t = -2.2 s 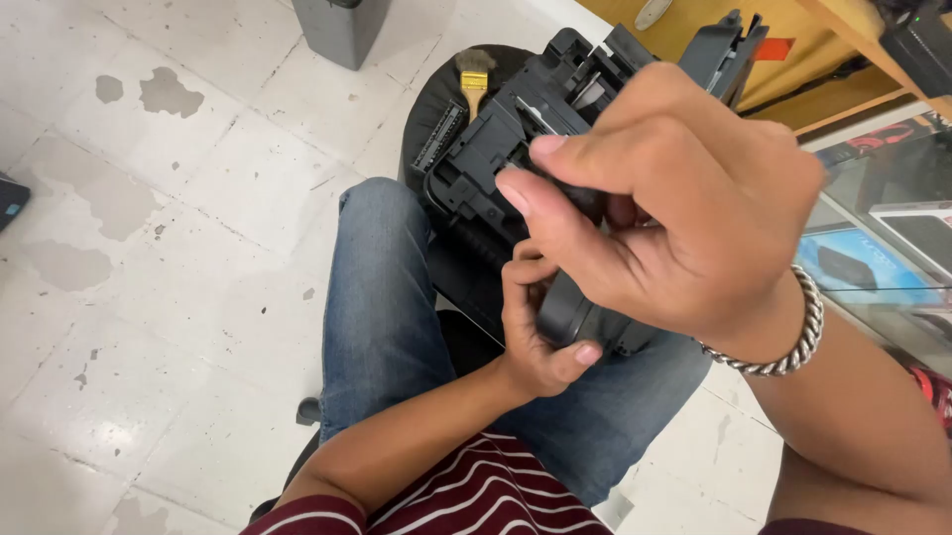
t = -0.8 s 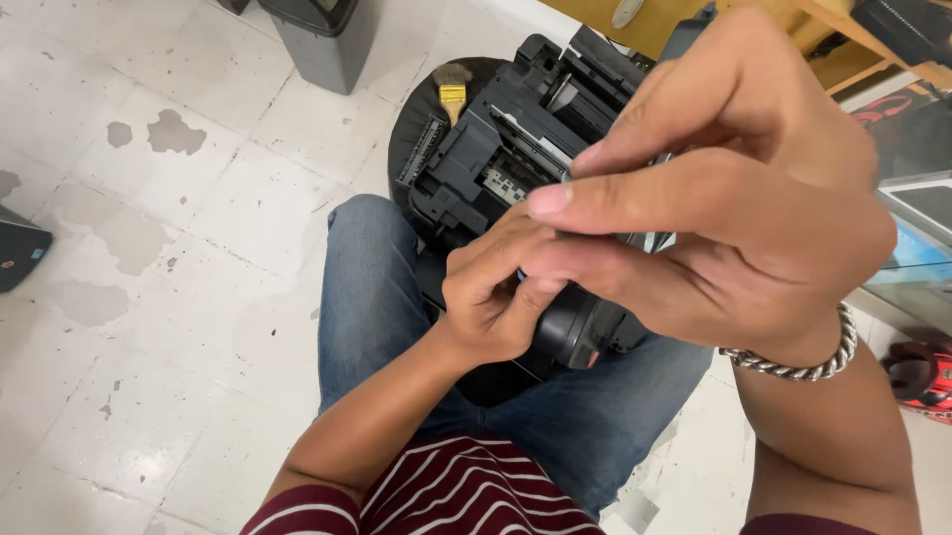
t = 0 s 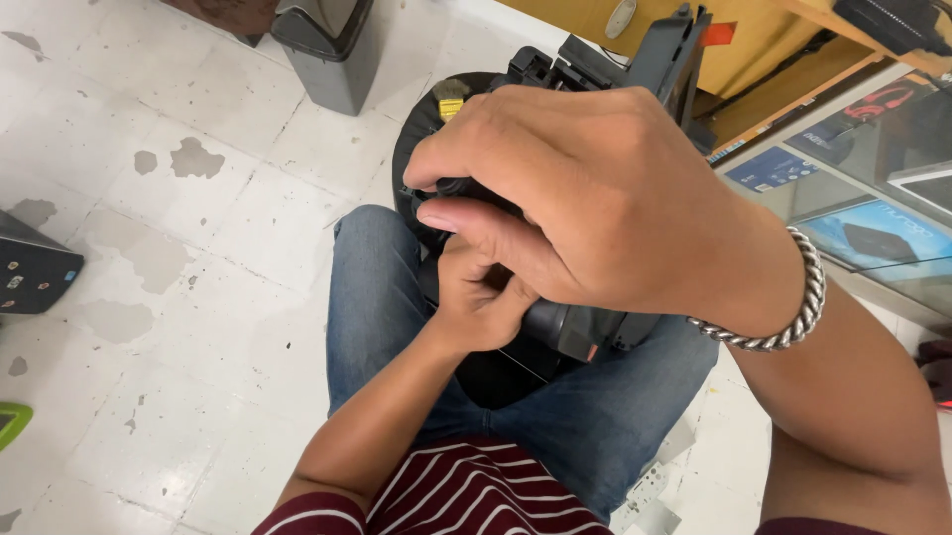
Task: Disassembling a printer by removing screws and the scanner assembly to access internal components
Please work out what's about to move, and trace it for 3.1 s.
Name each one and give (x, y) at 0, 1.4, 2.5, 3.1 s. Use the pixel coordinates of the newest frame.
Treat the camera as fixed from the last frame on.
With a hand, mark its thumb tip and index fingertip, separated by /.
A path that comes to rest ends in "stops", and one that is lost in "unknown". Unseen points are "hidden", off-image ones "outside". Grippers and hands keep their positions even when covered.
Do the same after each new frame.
black-handled screwdriver: (464, 189) (539, 219) (505, 220) (500, 227)
scanner glass with black frame: (654, 178) (674, 214) (656, 222) (645, 217)
left hand: (538, 271)/(540, 257) (555, 265)/(546, 271) (548, 258)/(537, 267) (538, 251)/(532, 256)
right hand: (426, 196)/(435, 178) (483, 209)/(461, 196) (467, 219)/(433, 211) (501, 253)/(437, 208)

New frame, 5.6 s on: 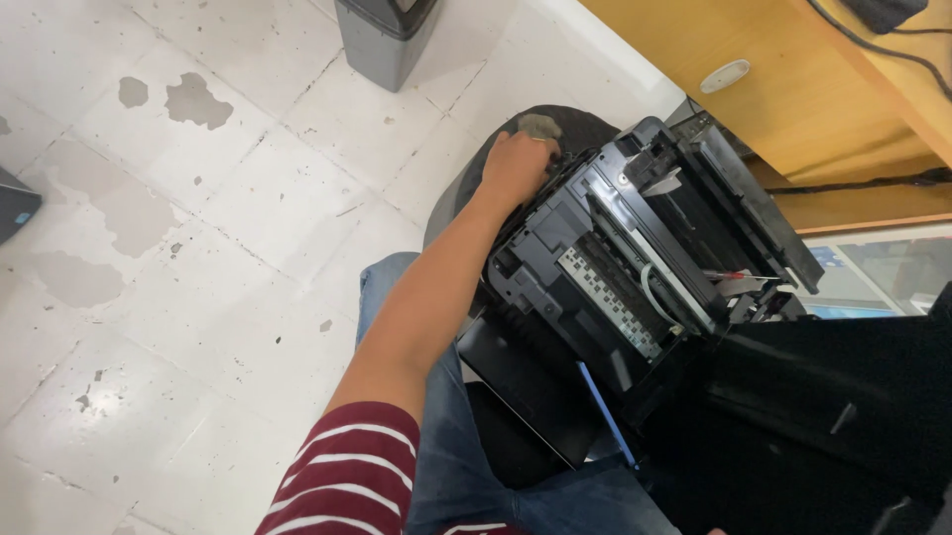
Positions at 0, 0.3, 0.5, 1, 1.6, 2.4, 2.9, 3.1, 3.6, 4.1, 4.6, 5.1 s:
black-handled screwdriver: hidden hidden hidden (589, 485) (501, 405) (506, 415) hidden hidden hidden hidden hidden hidden
scanner glass with black frame: hidden hidden (819, 413) (666, 395) (617, 358) (623, 360) (614, 360) (600, 358) (595, 360) (587, 356) (589, 348) (588, 364)
black scanner base tray: hidden hidden (772, 400) (660, 405) (616, 362) (619, 367) (607, 368) (594, 365) (590, 367) (580, 366) (583, 355) (583, 371)
left hand: (539, 172)/(546, 160) (564, 157)/(567, 132) (618, 276)/(626, 234) (505, 393)/(530, 358) (457, 318)/(454, 306) (431, 302)/(459, 306) (445, 360)/(467, 323) (443, 357)/(463, 323) (438, 350)/(460, 324) (426, 347)/(431, 312) (440, 385)/(442, 328) (451, 397)/(447, 340)

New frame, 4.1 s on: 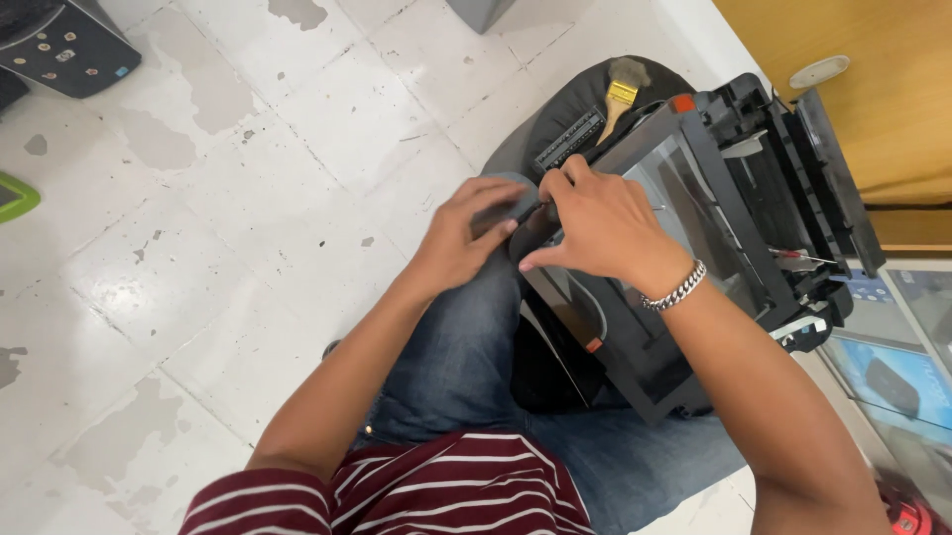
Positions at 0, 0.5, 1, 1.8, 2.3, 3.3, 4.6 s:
black-handled screwdriver: hidden hidden hidden hidden hidden (627, 317) (717, 395)
scanner glass with black frame: (665, 260) (666, 256) (668, 262) (662, 271) (657, 268) (667, 269) (676, 276)
black scanner base tray: (657, 266) (659, 262) (661, 269) (643, 272) (639, 270) (661, 274) (675, 279)
left hand: (511, 225)/(527, 189) (514, 266)/(531, 209) (526, 274)/(535, 218) (548, 310)/(561, 243) (549, 302)/(556, 239) (556, 235)/(541, 203) (582, 186)/(561, 186)
right hand: (528, 268)/(552, 200) (522, 260)/(554, 201) (515, 230)/(559, 207) (557, 313)/(597, 233) (555, 309)/(592, 226) (573, 339)/(631, 289) (715, 365)/(730, 365)

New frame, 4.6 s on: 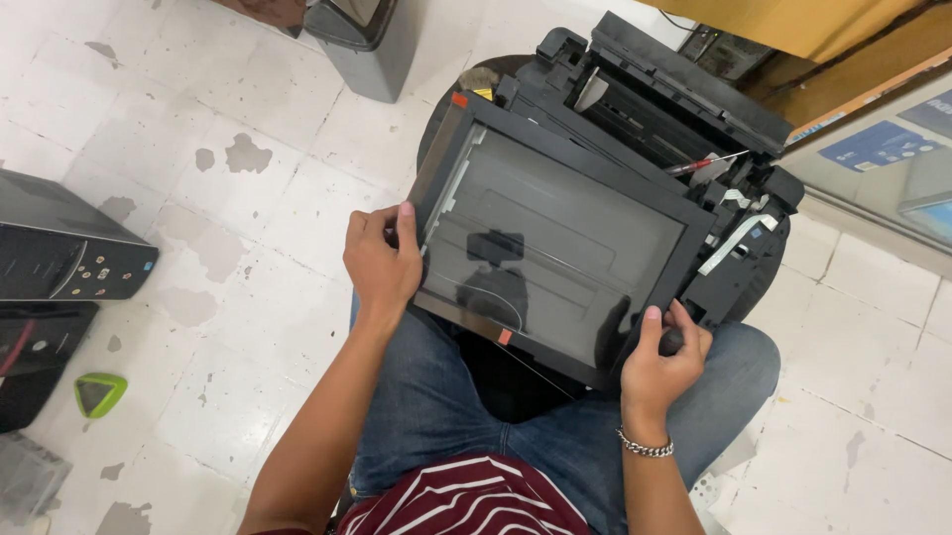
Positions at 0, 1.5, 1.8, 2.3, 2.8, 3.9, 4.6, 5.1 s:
black-handled screwdriver: (671, 340) (687, 325) (697, 333) (702, 336) (701, 334) (709, 378) (712, 393) hidden
scanner glass with black frame: (553, 242) (554, 242) (557, 244) (559, 242) (558, 241) (564, 264) (557, 283) (538, 300)
left hand: (405, 206)/(402, 212) (367, 217)/(417, 210) (374, 222)/(414, 221) (386, 208)/(381, 257) (410, 207)/(379, 249) (379, 231)/(392, 265) (408, 248)/(405, 264) (411, 257)/(378, 274)
right hand: (653, 310)/(674, 304) (662, 291)/(685, 306) (677, 296)/(681, 320) (699, 304)/(681, 330) (695, 301)/(681, 325) (708, 344)/(698, 355) (711, 369)/(704, 373) (721, 386)/(708, 388)

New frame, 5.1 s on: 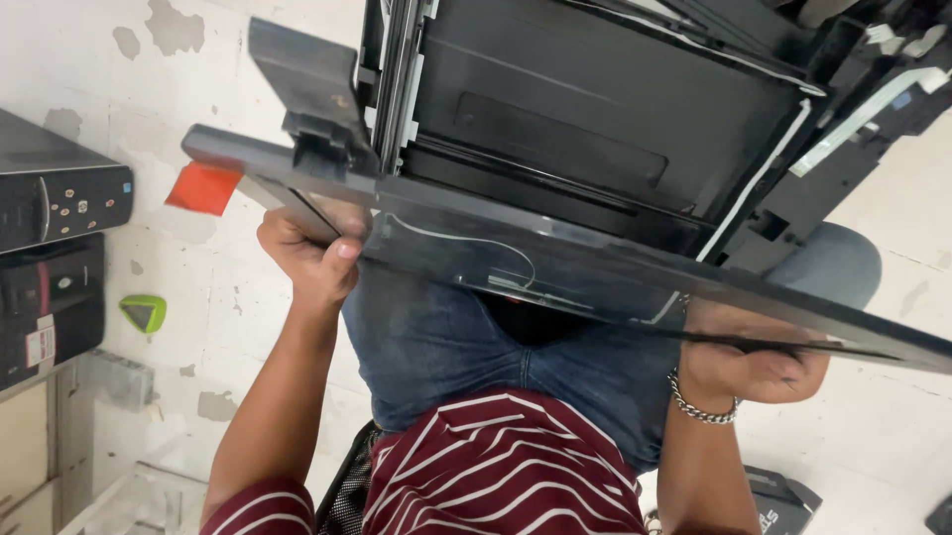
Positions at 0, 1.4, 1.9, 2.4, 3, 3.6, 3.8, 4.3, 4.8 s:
scanner glass with black frame: (543, 267) (537, 209) (522, 145) (490, 349) (470, 365) (485, 346) (485, 355) (477, 371) (467, 383)
black scanner base tray: (573, 149) (560, 145) (531, 129) (555, 160) stops
left hand: (353, 242)/(323, 253) (339, 193)/(328, 209) (343, 181)/(355, 193) (334, 243)/(345, 236) (336, 203)/(328, 237) (333, 208)/(329, 234) (331, 216)/(329, 238) (335, 245)/(332, 252) (340, 242)/(331, 259)
right hand: (792, 372)/(769, 347) (793, 288)/(788, 279) (694, 122)/(715, 113) (747, 369)/(742, 366) (763, 398)/(723, 380) (811, 404)/(726, 346) (798, 407)/(720, 354) (777, 386)/(724, 360) (760, 396)/(725, 370)

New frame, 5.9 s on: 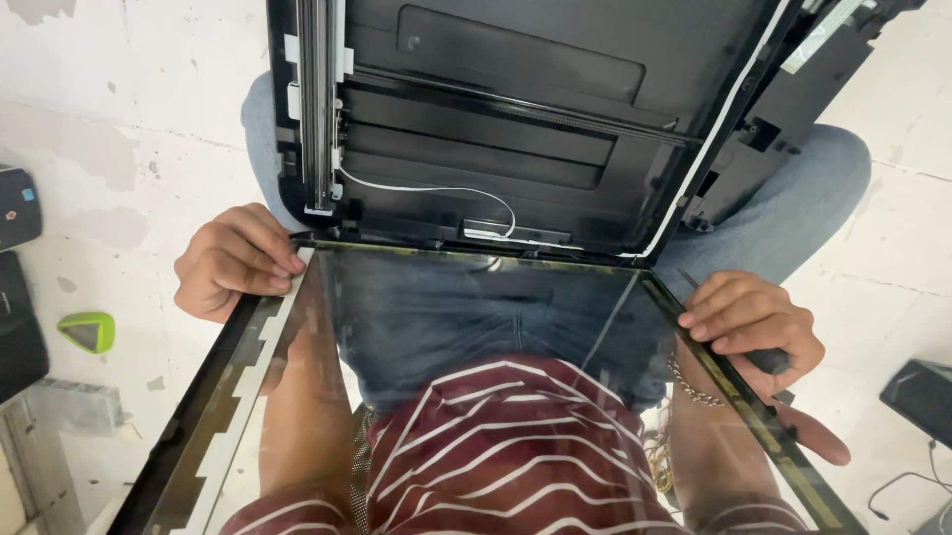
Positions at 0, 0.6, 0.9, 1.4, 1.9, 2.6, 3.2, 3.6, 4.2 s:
black-handled screwdriver: (763, 357) (667, 290) (572, 278) (553, 311) (560, 341) (472, 300) (426, 292) (402, 284) (398, 272)
scanner glass with black frame: (476, 409) (475, 394) (466, 402) (437, 438) (449, 466) (448, 456) (440, 453) (439, 447) (433, 444)
left hand: (279, 342)/(282, 287) (297, 252)/(298, 294) (288, 283)/(289, 294) (272, 309)/(278, 325) (306, 328)/(305, 343) (324, 324)/(325, 328) (325, 318)/(325, 323) (322, 320)/(324, 323) (316, 316)/(321, 320)
right hand: (748, 378)/(720, 343) (623, 296)/(624, 280) (544, 263)/(540, 261) (527, 310)/(514, 300) (539, 345)/(537, 335) (450, 311)/(462, 305) (414, 299)/(391, 268) (389, 297)/(371, 275) (375, 287)/(366, 276)

